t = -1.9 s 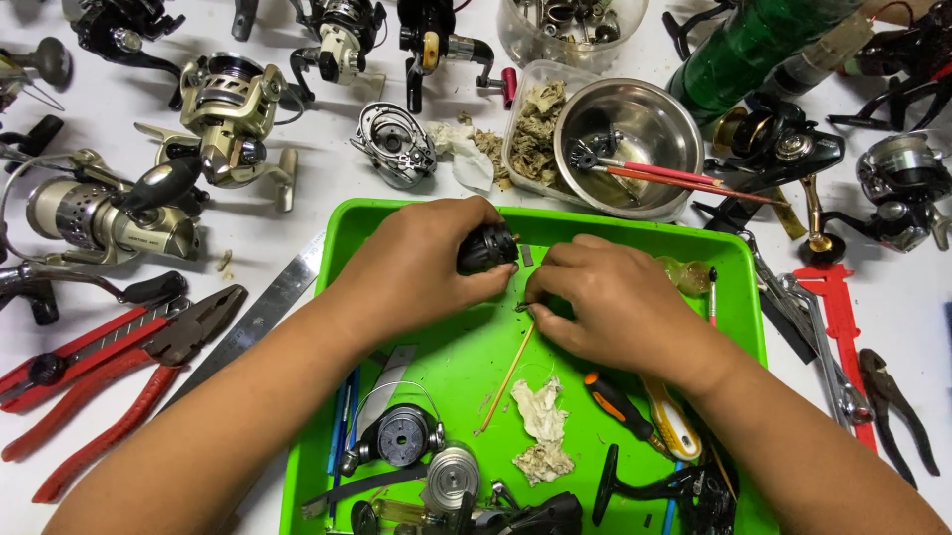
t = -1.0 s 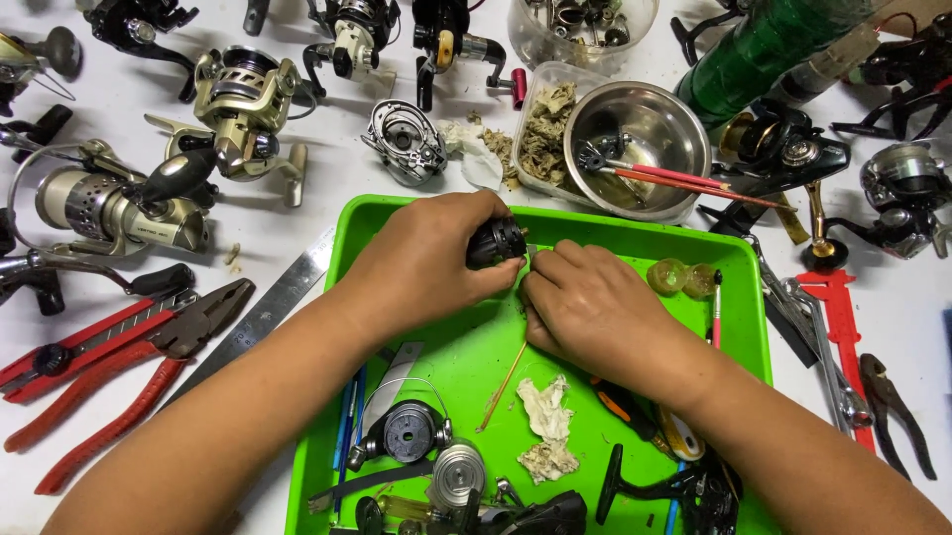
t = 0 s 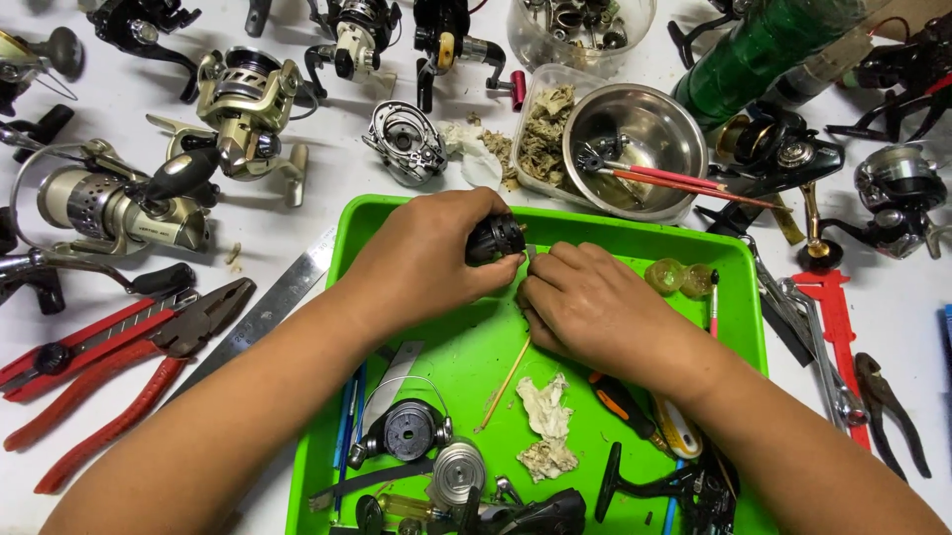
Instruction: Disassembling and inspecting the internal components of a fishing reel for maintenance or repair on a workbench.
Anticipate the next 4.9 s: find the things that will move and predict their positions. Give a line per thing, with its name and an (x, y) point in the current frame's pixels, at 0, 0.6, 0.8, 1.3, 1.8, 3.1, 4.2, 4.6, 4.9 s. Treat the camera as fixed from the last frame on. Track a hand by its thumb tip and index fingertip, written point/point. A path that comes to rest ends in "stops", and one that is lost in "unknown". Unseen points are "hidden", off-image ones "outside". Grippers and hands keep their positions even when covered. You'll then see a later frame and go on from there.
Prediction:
black fishing reel body: (494, 239) (496, 236) (496, 240) (507, 239) (510, 259) (513, 266) (504, 261) (500, 256) (496, 249)
round black clutch cap: hidden hidden hidden hidden (547, 258) (547, 263) (560, 250) (574, 240) (580, 235)
brass pinion gear shaft: (521, 227) (524, 226) (525, 228) (534, 233) hidden hidden (543, 256) (544, 248) (537, 241)
left hand: (517, 260)/(504, 219) (517, 265)/(507, 234) (517, 268)/(507, 232) (532, 269)/(531, 224) (524, 292)/(529, 243) (537, 296)/(539, 243) (541, 292)/(538, 238) (538, 284)/(536, 234) (536, 277)/(532, 227)
right hand: (526, 308)/(545, 306) (644, 149)/(655, 141) (629, 159)/(631, 150) (618, 171)/(621, 159) (541, 287)/(534, 233) (551, 285)/(543, 239) (567, 276)/(557, 229) (581, 261)/(566, 217) (604, 244)/(569, 210)

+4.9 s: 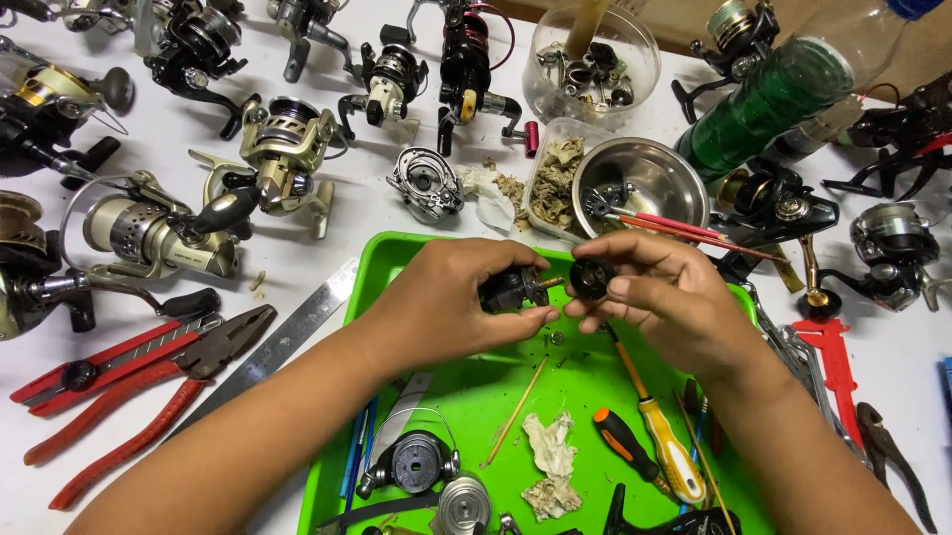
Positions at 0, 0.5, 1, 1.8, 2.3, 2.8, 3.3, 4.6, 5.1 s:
black fishing reel body: (510, 288) (496, 256) (489, 244) (487, 235) (487, 235) (487, 235) (488, 234) (517, 265) (517, 277)
round black clutch cap: (589, 278) (580, 277) (569, 297) (540, 335) (549, 331) (549, 340) (549, 340) (498, 340) (498, 340)
brass pinion gear shaft: (549, 282) (530, 242) (520, 227) (516, 216) (514, 216) (515, 217) (515, 215) (531, 268) (548, 282)
left hand: (547, 316)/(544, 269) (535, 273)/(531, 238) (526, 254)/(522, 216) (519, 244)/(511, 211) (521, 243)/(511, 212) (521, 239)/(513, 211) (521, 242)/(511, 213) (538, 300)/(541, 238) (545, 312)/(549, 258)
right hand: (612, 287)/(579, 253) (604, 280)/(561, 259) (590, 313)/(557, 275) (533, 361)/(524, 313) (542, 355)/(532, 313) (543, 364)/(535, 326) (541, 365)/(533, 328) (556, 315)/(556, 297) (558, 294)/(558, 280)

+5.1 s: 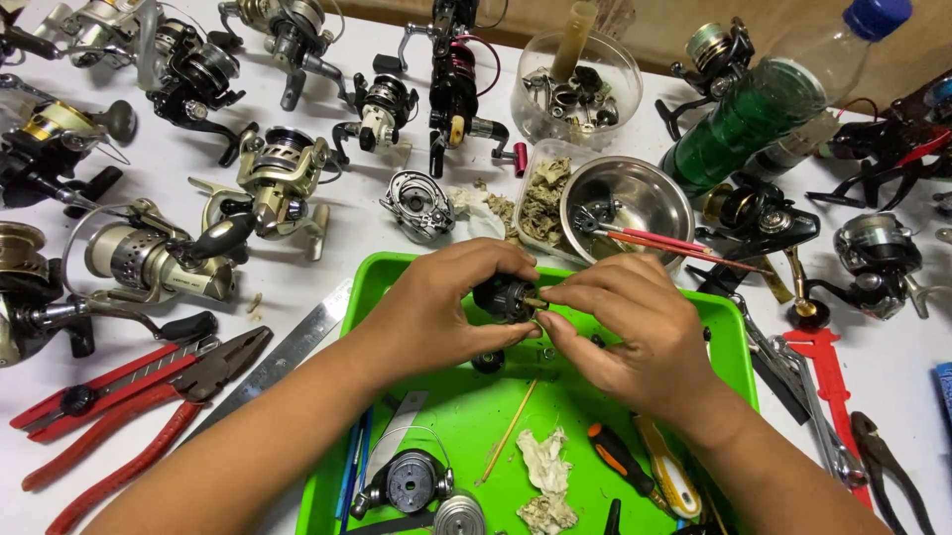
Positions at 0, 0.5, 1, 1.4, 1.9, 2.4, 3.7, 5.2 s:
black fishing reel body: (504, 297) (506, 301) (510, 298) (513, 297) (510, 296) (509, 299) (488, 286) (486, 292)
brass pinion gear shaft: (534, 302) (547, 305) (562, 300) (568, 293) (572, 291) (570, 294) (568, 290) (558, 289)
left hand: (533, 330)/(535, 278) (530, 327)/(533, 278) (528, 327)/(531, 273) (530, 328)/(530, 271) (531, 328)/(527, 270) (531, 332)/(527, 277) (528, 322)/(514, 251) (514, 310)/(521, 275)
right hand: (544, 313)/(543, 300) (554, 313)/(553, 302) (575, 299)/(579, 295) (580, 292)/(583, 285) (585, 293)/(588, 285) (582, 293)/(583, 285) (583, 287)/(584, 278) (574, 288)/(570, 276)

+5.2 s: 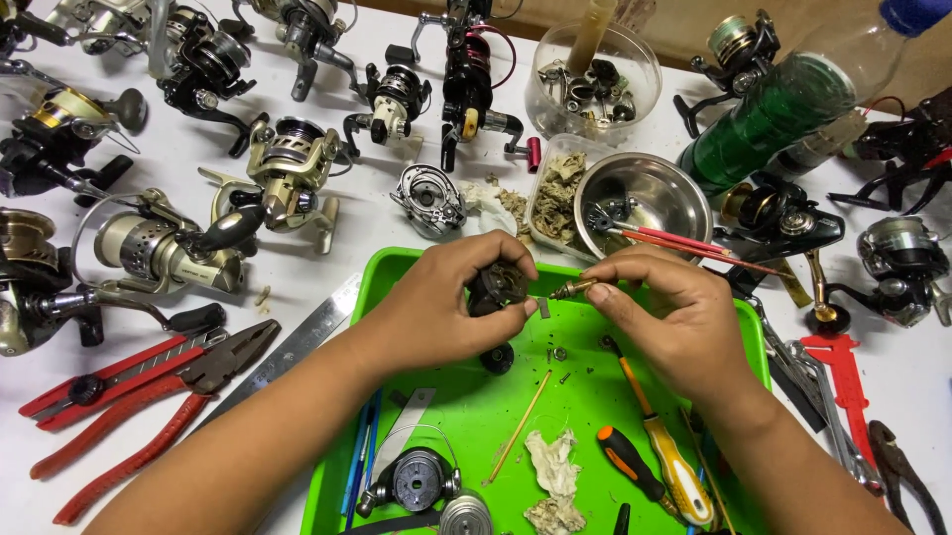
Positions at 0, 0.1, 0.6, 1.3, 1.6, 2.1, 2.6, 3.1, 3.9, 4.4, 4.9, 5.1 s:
black fishing reel body: (498, 290) (498, 291) (506, 305) (506, 310) (505, 310) (505, 309) (499, 297) (493, 292) (495, 299) (491, 285) (492, 288) (494, 294)
brass pinion gear shaft: (573, 288) (570, 287) (549, 302) (550, 307) (549, 306) (549, 307) (557, 298) (569, 288) (562, 291) (573, 284) stops
left hand: (527, 310)/(535, 273) (533, 311)/(540, 274) (544, 318)/(548, 285) (546, 322)/(545, 293) (545, 322)/(545, 292) (544, 322)/(544, 291) (550, 317)/(544, 275) (535, 299)/(528, 283) (538, 302)/(533, 291) (531, 296)/(525, 259) (532, 296)/(532, 276) (537, 303)/(538, 280)
right hand: (589, 288)/(585, 276) (585, 291)/(583, 277) (563, 309)/(562, 294) (562, 312)/(570, 302) (561, 310)/(568, 300) (562, 311)/(566, 303) (574, 302)/(575, 296) (589, 293)/(589, 292) (586, 293)/(584, 295) (596, 288)/(589, 294) (602, 285)/(592, 292) (603, 284)/(593, 293)

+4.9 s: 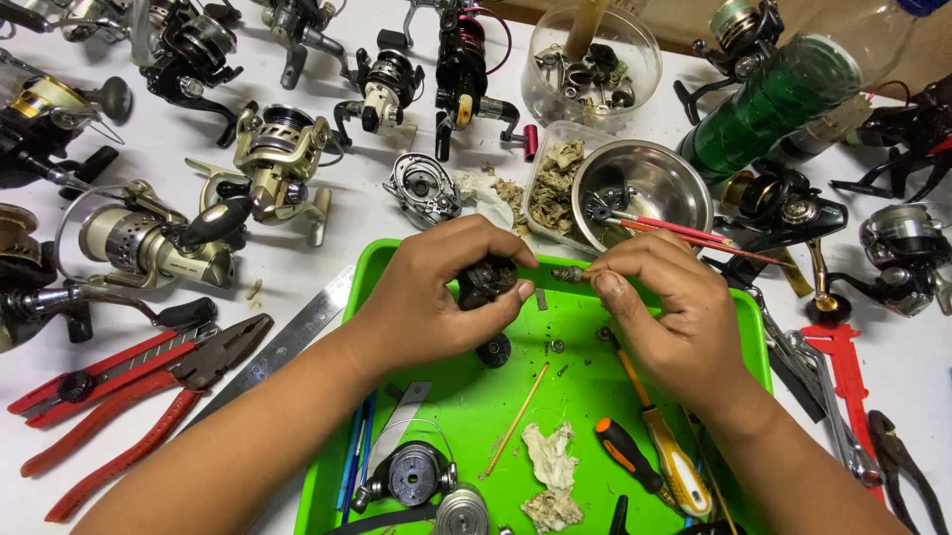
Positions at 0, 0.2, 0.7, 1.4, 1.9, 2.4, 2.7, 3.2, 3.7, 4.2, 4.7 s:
black fishing reel body: (486, 281) (488, 287) (491, 293) (492, 294) (491, 290) (495, 263) (495, 263) (506, 288) (505, 294) (513, 302) (531, 296)
brass pinion gear shaft: (574, 275) (573, 274) (577, 272) (576, 273) (581, 265) (651, 171) (622, 184) hidden hidden hidden hidden
left hand: (528, 288)/(527, 268) (533, 296)/(534, 273) (539, 301)/(549, 275) (539, 303)/(550, 273) (537, 301)/(545, 274) (542, 313)/(530, 250) (538, 300)/(532, 248) (540, 341)/(549, 223) (543, 346)/(556, 212) (527, 336)/(548, 218) (544, 336)/(564, 258)
right hand: (599, 277)/(589, 284) (601, 276)/(591, 285) (608, 273)/(594, 283) (605, 276)/(596, 284) (611, 268)/(603, 267) (670, 172)/(668, 168) (633, 179)/(629, 178) (605, 239)/(590, 191) (562, 301)/(562, 267) (518, 335)/(526, 275) (591, 331)/(587, 262)

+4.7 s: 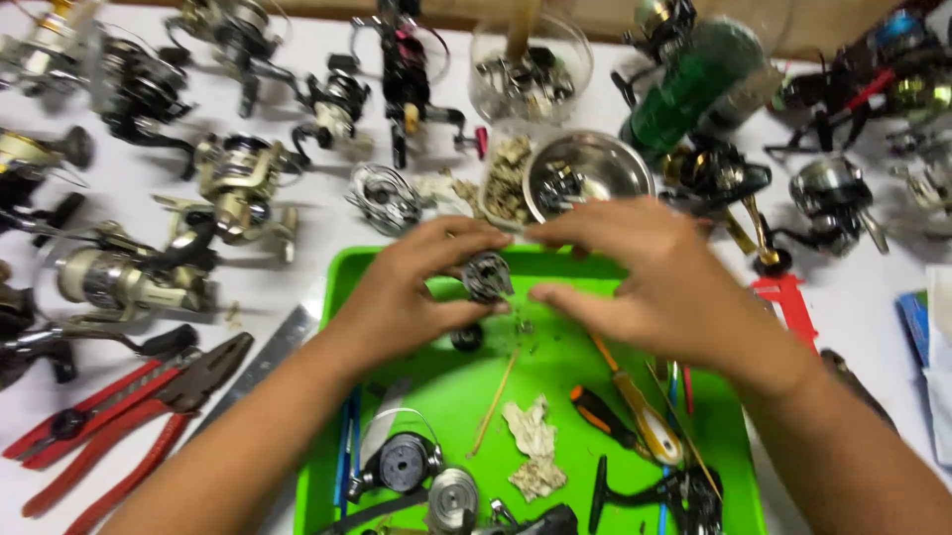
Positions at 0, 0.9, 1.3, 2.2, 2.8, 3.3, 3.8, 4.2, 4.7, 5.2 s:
black fishing reel body: (485, 276) (550, 251) (532, 253) (511, 243) stops
thin wooden stick: (684, 431) (658, 378) (740, 238) (660, 170) (630, 344) (640, 328) (640, 328) (640, 328) (640, 328) hidden
thin wooden stick: (494, 403) (494, 403) (494, 403) (494, 403) (494, 403) (499, 374) (505, 343) (486, 380) (475, 442) hidden
left hand: (501, 312)/(509, 237) (557, 297)/(562, 226) (541, 292)/(553, 220) (525, 280)/(535, 221) stops
right hand: (537, 298)/(526, 237) (673, 413)/(668, 392) (731, 252)/(719, 239) (632, 217)/(645, 178) (646, 370)/(646, 354) (483, 430)/(494, 429) (474, 422)/(485, 419) (477, 384)/(516, 392) (492, 414)/(506, 423) (545, 341)/(511, 322)

